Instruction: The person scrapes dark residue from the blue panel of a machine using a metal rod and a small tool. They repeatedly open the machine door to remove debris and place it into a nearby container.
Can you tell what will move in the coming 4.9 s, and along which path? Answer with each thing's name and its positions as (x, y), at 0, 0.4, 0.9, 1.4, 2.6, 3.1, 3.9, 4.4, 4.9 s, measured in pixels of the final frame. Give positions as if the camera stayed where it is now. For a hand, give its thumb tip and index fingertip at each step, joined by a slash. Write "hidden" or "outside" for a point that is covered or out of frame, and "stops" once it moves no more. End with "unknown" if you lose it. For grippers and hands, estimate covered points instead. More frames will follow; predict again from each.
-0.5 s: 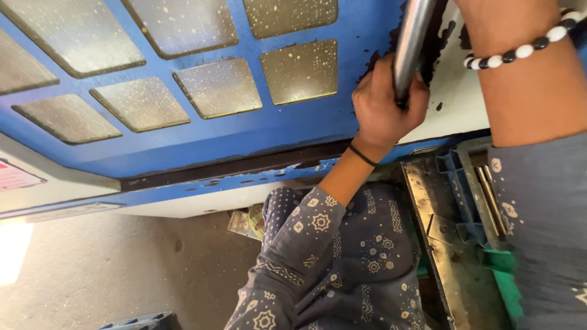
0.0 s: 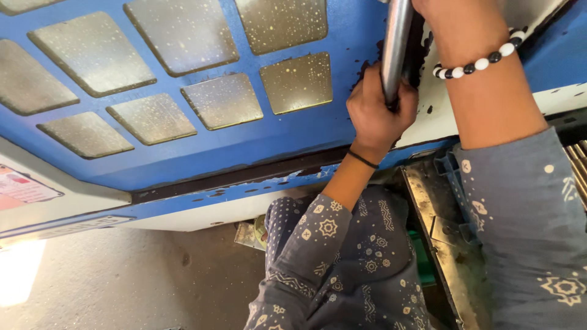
blue sliding machine door with windows: (210, 72) (215, 76) (220, 76) stops
left hand: (404, 80)/(390, 64) (404, 82)/(392, 68) (403, 82)/(393, 68) (405, 80)/(393, 76) (412, 90)/(394, 73) stops

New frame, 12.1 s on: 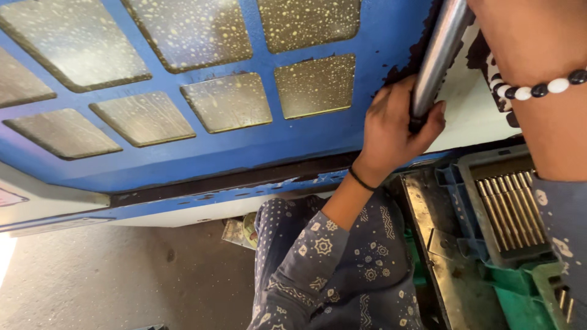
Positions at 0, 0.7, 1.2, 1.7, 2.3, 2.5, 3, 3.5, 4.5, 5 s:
blue sliding machine door with windows: (216, 72) (203, 74) (226, 71) (253, 69) (239, 89) (236, 93) (216, 91) (92, 123) outside outside
dull steel rod: hidden hidden hidden outside outside (445, 2) (444, 8) (378, 52) (308, 150) (218, 108)
left hand: (441, 107)/(422, 79) (447, 119)/(416, 81) (446, 120)/(420, 80) (437, 118)/(423, 86) (438, 123)/(423, 97) (435, 121)/(421, 100) (417, 129)/(411, 112) (293, 138)/(290, 131) (144, 126)/(124, 119) (40, 138)/(31, 146)

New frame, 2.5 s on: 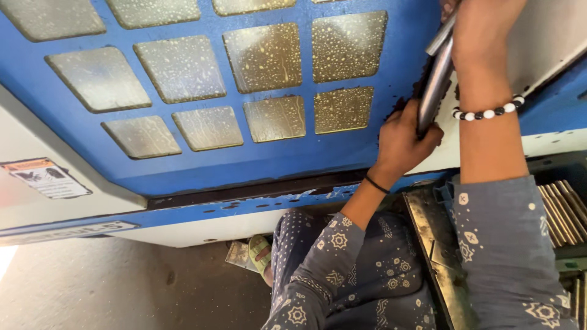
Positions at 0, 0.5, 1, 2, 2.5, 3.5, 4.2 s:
blue sliding machine door with windows: (271, 93) (259, 87) (157, 104) (63, 125) (36, 128) (62, 127) (54, 124)
dull steel rod: (444, 31) (443, 32) (395, 59) (324, 150) (244, 112) (233, 85) (207, 74)
left hand: (435, 126)/(424, 108) (421, 130)/(416, 117) (317, 131)/(315, 126) (198, 110)/(181, 103) (119, 110)/(109, 117) (116, 118)/(111, 131) (116, 116)/(111, 126)
right hand: outside outside (367, 41)/(363, 48) (313, 141)/(321, 152) (228, 80)/(225, 90) (232, 56)/(226, 72) (214, 91)/(217, 72)

